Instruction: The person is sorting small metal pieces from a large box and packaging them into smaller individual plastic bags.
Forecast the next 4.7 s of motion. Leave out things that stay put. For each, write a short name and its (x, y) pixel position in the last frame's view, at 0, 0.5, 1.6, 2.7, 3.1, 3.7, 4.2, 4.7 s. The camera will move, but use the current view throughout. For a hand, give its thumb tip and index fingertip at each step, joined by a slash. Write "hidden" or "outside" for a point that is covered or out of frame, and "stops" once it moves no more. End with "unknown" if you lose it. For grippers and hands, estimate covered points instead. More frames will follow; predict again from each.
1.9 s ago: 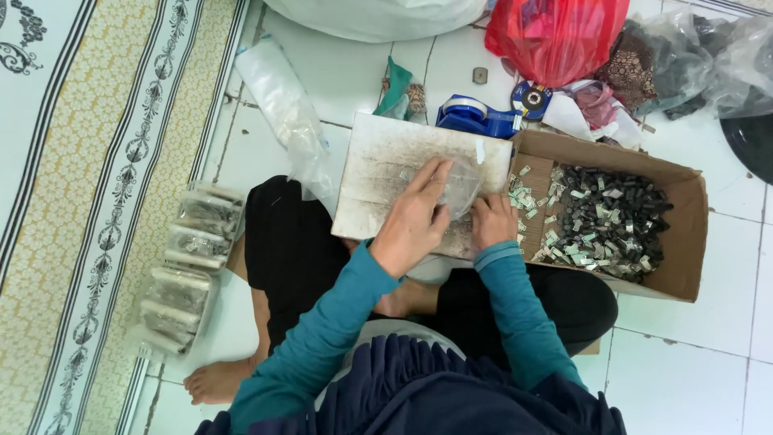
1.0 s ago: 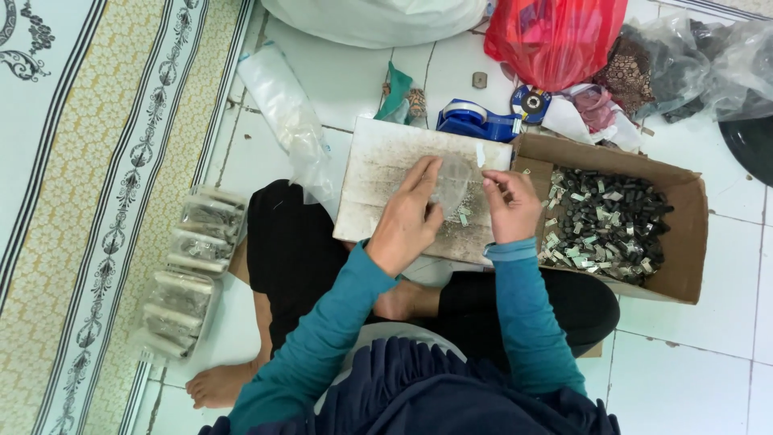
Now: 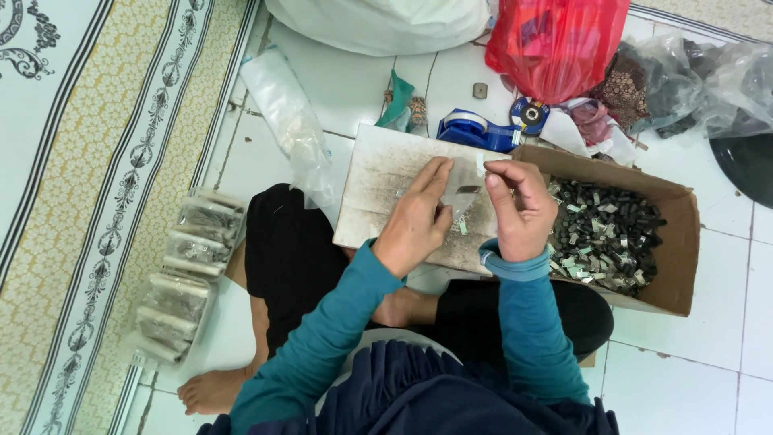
small clear plastic bag: (463, 187) (476, 180) (453, 191) (473, 172) (425, 219) (432, 218) (436, 223) (435, 225)
small metal piece: (463, 225) (469, 226) (476, 193) hidden hidden hidden hidden hidden
left hand: (447, 206)/(449, 158) (462, 199)/(468, 145) (440, 207)/(441, 165) (369, 176)/(369, 150) (385, 178)/(386, 166) (429, 224)/(438, 200) (441, 208)/(452, 182) (445, 211)/(456, 180)
right hand: (488, 172)/(490, 161) (465, 227)/(472, 223) (475, 193)/(480, 191) (457, 176)/(454, 161) (432, 258)/(427, 242) (435, 272)/(424, 258) (435, 280)/(431, 261) (453, 284)/(444, 279)

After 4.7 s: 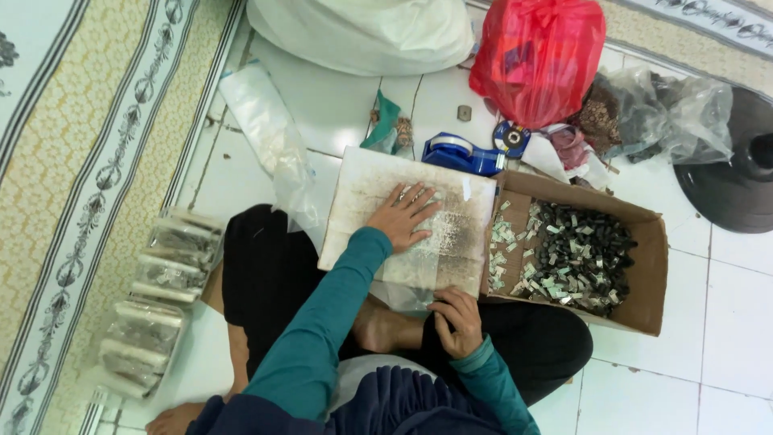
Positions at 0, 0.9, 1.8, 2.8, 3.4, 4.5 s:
small clear plastic bag: (420, 249) (412, 236) (411, 234) (414, 232) (410, 237) (418, 231)
left hand: (430, 234)/(440, 202) (426, 225)/(436, 192) (386, 275)/(403, 265) (398, 282)/(407, 272) (392, 276)/(400, 270) (410, 277)/(413, 258)
right hand: (439, 312)/(430, 306) (413, 244)/(426, 214) (417, 247)/(426, 223) (394, 289)/(392, 287) (427, 280)/(417, 271) (431, 249)/(436, 248)

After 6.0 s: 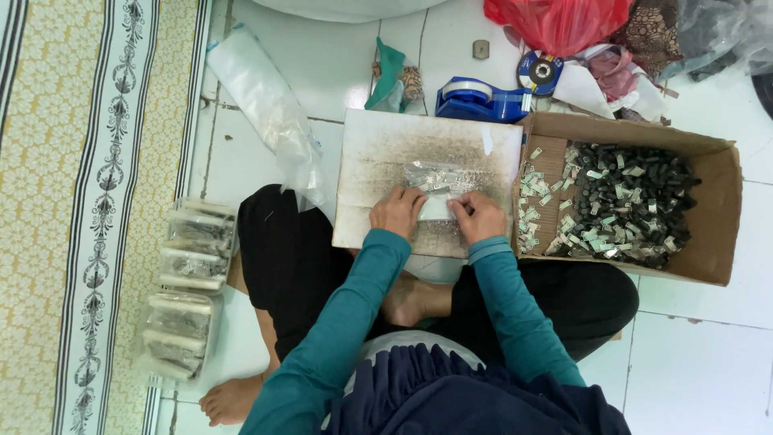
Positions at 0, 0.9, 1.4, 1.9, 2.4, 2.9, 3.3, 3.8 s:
small clear plastic bag: (441, 188) (440, 187) (443, 197) stops
left hand: (427, 197)/(418, 197) (437, 216)/(435, 213) (428, 224)/(425, 221) (421, 220)/(422, 215) (419, 225)/(419, 222) (419, 220)/(411, 222) (417, 223)/(426, 220) (424, 220)/(419, 219)
right hand: (451, 204)/(460, 204) (444, 217)/(447, 208) (454, 224)/(450, 222) (457, 226)/(452, 220) (458, 228)/(460, 224) (457, 222)/(466, 219) (460, 226)/(462, 221) (461, 219)/(466, 215)

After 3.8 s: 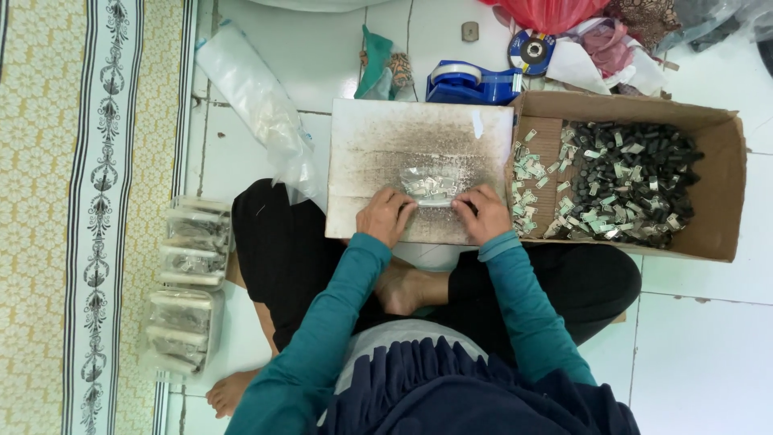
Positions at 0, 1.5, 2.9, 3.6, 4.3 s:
strip of clear tape: hidden (524, 78) (526, 71) (545, 58) (424, 180)
left hand: (415, 205)/(410, 204) (435, 221)/(434, 196) (444, 217)/(439, 191) (443, 219)/(438, 193) (446, 227)/(447, 199)
right hand: (454, 202)/(459, 199) (522, 76)/(524, 74) (529, 76)/(531, 62) (546, 65)/(552, 50) (444, 197)/(423, 170)

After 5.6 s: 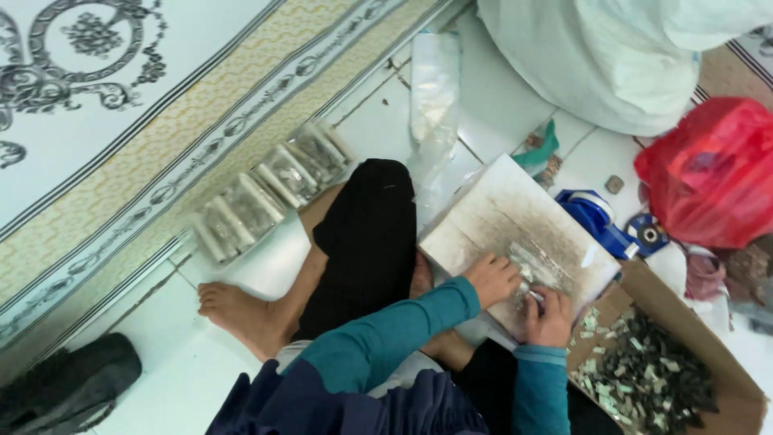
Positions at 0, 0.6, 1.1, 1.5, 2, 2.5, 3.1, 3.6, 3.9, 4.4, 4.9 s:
small clear plastic bag: (527, 277) (463, 228) (332, 175) (295, 144) hidden hidden hidden hidden hidden hidden hidden
green and white cloth rag: (540, 156) (540, 156) (540, 156) (540, 156) (540, 156) (535, 149) (565, 175) (543, 271) (594, 313) (551, 277) (549, 282)
left hand: (515, 283)/(515, 278) (454, 230)/(456, 221) (324, 156)/(323, 157) (301, 135)/(290, 125) (504, 193)/(516, 185) (514, 207)/(529, 209) (519, 199)/(525, 197) (577, 259)/(583, 257) (603, 305)/(609, 295) (596, 294)/(582, 284) (570, 262)/(591, 269)
right hand: (527, 292)/(535, 287) (483, 235)/(487, 230) (351, 178)/(349, 166) (339, 178)/(334, 159) (554, 199)/(554, 185) (541, 164)/(534, 141) (608, 192)/(600, 192) (561, 348)/(557, 334) (667, 355)/(668, 314) (609, 344)/(640, 306) (635, 376)/(572, 312)

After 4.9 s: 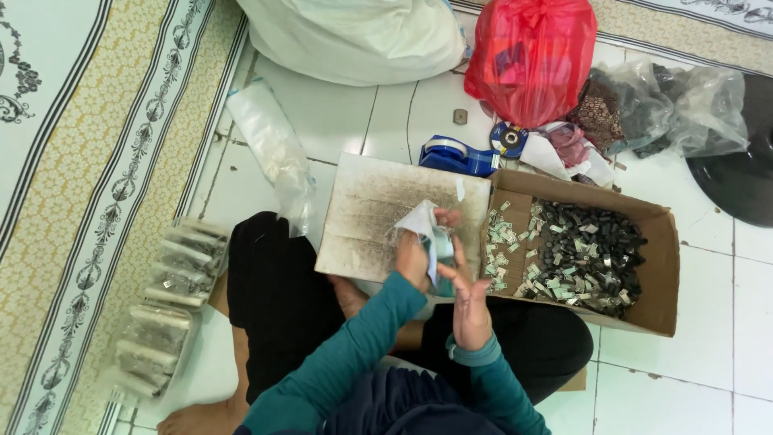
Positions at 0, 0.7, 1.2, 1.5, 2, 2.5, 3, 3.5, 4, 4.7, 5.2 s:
green and white cloth rag: (429, 240) (442, 248) (458, 244) (445, 251) (455, 237) (450, 243) (449, 236) (424, 223) (395, 170) (409, 130) (409, 130)
left hand: (425, 217)/(445, 212) (439, 244)/(447, 247) (471, 259)/(462, 278) (441, 248)/(443, 263) (459, 276)/(457, 239) (464, 272)/(465, 267) (444, 251)/(426, 212) (405, 221)/(417, 205) (382, 165)/(386, 150) (515, 214)/(531, 201) (497, 242)/(505, 224)
right hand: (494, 284)/(432, 261) (506, 276)/(469, 239) (467, 257)/(486, 226) (444, 265)/(451, 231) (486, 247)/(465, 230) (463, 227)/(448, 225) (458, 218)/(447, 213) (417, 235)/(421, 220) (440, 242)/(446, 228) (544, 259)/(545, 249) (525, 256)/(533, 235)

